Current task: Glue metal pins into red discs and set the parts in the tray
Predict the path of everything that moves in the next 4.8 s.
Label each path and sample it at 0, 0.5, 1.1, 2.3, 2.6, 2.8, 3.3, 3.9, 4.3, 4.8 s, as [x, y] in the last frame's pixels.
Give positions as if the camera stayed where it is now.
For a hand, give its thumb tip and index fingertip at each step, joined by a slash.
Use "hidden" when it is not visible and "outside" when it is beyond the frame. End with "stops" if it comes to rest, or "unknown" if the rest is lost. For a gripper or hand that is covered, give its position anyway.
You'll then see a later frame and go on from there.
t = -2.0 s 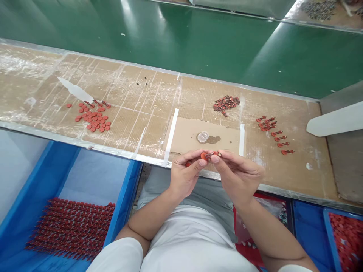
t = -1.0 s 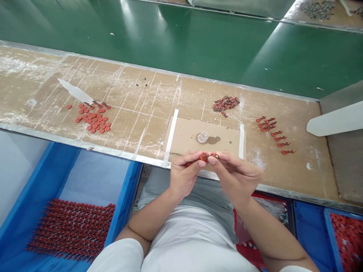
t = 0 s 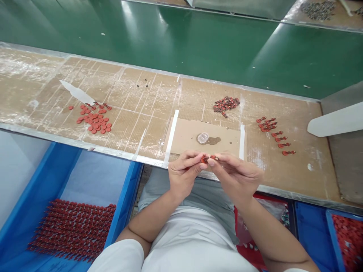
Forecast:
red disc: [204, 159] [207, 162] [208, 161] [206, 156] [208, 157] [209, 160] [213, 168] [218, 178] [217, 180] [218, 182]
red and dark metal pin: [212, 158] [216, 162] [216, 162] [215, 154] [216, 154] [216, 156] [217, 161] [224, 172] [224, 174] [223, 175]
left hand: [208, 166]/[201, 156] [211, 170]/[206, 158] [212, 170]/[206, 160] [209, 163]/[204, 156] [207, 161]/[205, 155] [207, 162]/[205, 155] [213, 170]/[207, 162] [214, 178]/[213, 175] [214, 178]/[213, 176] [212, 181]/[216, 180]
right hand: [209, 164]/[215, 157] [212, 168]/[220, 162] [211, 166]/[219, 162] [211, 159]/[218, 152] [212, 157]/[218, 150] [213, 159]/[218, 151] [212, 164]/[214, 154] [218, 177]/[222, 166] [218, 177]/[222, 167] [218, 178]/[218, 164]

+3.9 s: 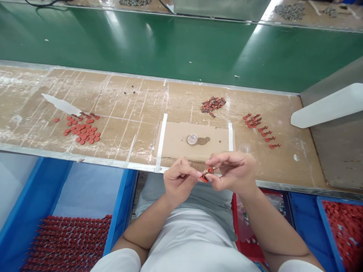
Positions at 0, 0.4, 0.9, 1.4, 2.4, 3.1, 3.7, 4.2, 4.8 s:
red disc: [204, 178] [204, 181] [202, 183] [197, 181] [194, 186] [195, 186] [195, 187] [197, 183] [199, 170]
red and dark metal pin: [209, 172] [209, 174] [206, 175] [200, 173] [196, 177] [196, 176] [196, 177] [198, 174] [202, 163]
left hand: [201, 178]/[199, 175] [201, 178]/[199, 176] [199, 181]/[202, 180] [196, 179]/[200, 181] [196, 183]/[196, 184] [199, 185]/[199, 182] [199, 185]/[200, 184] [201, 181]/[198, 179] [200, 172]/[194, 161]
right hand: [205, 177]/[206, 166] [205, 177]/[206, 167] [206, 177]/[203, 165] [203, 176]/[200, 165] [202, 180]/[198, 170] [199, 178]/[199, 170] [199, 184]/[197, 171] [200, 177]/[198, 167] [205, 165]/[205, 157]

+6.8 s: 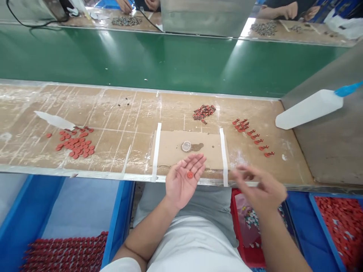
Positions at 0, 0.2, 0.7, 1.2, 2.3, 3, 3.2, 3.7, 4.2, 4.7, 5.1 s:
red disc: [190, 175] [191, 176] [196, 173] [190, 172] [183, 168] [177, 159] stops
red and dark metal pin: hidden hidden hidden hidden [204, 124] [203, 133] [192, 139] [187, 140] stops
left hand: [183, 160]/[194, 155] [183, 162]/[196, 155] [193, 168]/[199, 164] [188, 172]/[191, 165] [183, 170]/[182, 164] [176, 162]/[175, 154] stops
right hand: [224, 179]/[227, 170] [197, 186]/[196, 176] [198, 177]/[199, 169] [194, 178]/[194, 170] [205, 125]/[201, 125] [204, 134]/[204, 131] [194, 140]/[194, 136] [190, 141]/[187, 137] stops

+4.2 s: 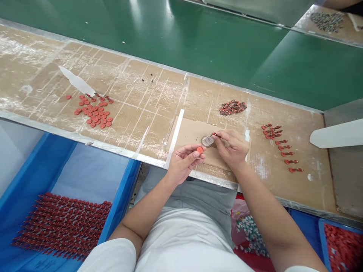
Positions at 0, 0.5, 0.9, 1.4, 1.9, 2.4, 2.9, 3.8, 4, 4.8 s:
red disc: [200, 150] [200, 150] [199, 150] [199, 150] [199, 151] [211, 157] [216, 164] [215, 166] stops
red and dark metal pin: [212, 135] [212, 135] [213, 135] [211, 136] [220, 133] [236, 149] [234, 162] [228, 163] [228, 164] [225, 166]
left hand: [200, 153]/[199, 146] [200, 153]/[200, 146] [200, 153]/[199, 146] [199, 153]/[199, 146] [200, 154]/[199, 147] [211, 162]/[209, 151] [217, 170]/[215, 159] [217, 170]/[215, 161] stops
right hand: [215, 138]/[214, 133] [214, 138]/[213, 134] [215, 138]/[214, 133] [214, 139]/[212, 134] [220, 136]/[223, 130] [240, 146]/[233, 146] [239, 162]/[234, 157] [222, 169]/[234, 161] [222, 170]/[235, 162] [219, 172]/[229, 164]

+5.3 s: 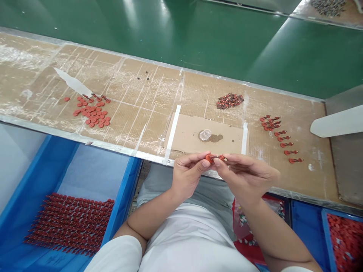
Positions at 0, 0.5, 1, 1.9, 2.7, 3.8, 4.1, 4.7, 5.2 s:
red disc: [209, 158] [210, 159] [210, 160] [210, 160] [210, 163] [212, 163] [212, 163] [213, 165] [217, 173]
left hand: [210, 162]/[208, 153] [211, 163]/[208, 155] [211, 163]/[209, 155] [212, 165]/[209, 156] [212, 170]/[208, 158] [214, 170]/[212, 159] [214, 171]/[212, 160] [215, 172]/[212, 161] [215, 175]/[215, 171]
right hand: [214, 163]/[223, 156] [214, 163]/[223, 156] [215, 163]/[225, 158] [214, 163]/[224, 157] [213, 166]/[222, 159] [214, 166]/[223, 160] [214, 168]/[223, 161] [216, 166]/[222, 157] [217, 170]/[220, 157]

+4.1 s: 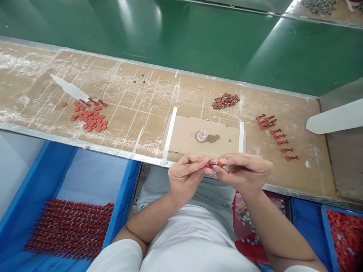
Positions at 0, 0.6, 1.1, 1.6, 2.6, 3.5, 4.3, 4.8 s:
red disc: [208, 164] [209, 166] [213, 174] [213, 177] [212, 182] [213, 184] [212, 181] [214, 179]
red and dark metal pin: [217, 163] [217, 161] [217, 164] [215, 167] [212, 171] [214, 172] [214, 169] [216, 168]
left hand: [211, 171]/[207, 160] [211, 173]/[207, 161] [211, 176]/[211, 171] [210, 178]/[210, 175] [207, 180]/[208, 179] [211, 183]/[213, 181] [210, 179]/[210, 177] [212, 180]/[210, 176]
right hand: [211, 168]/[218, 161] [212, 167]/[217, 157] [213, 170]/[215, 158] [212, 173]/[212, 162] [211, 178]/[211, 169] [213, 182]/[214, 171] [213, 182]/[213, 167] [215, 178]/[214, 165]

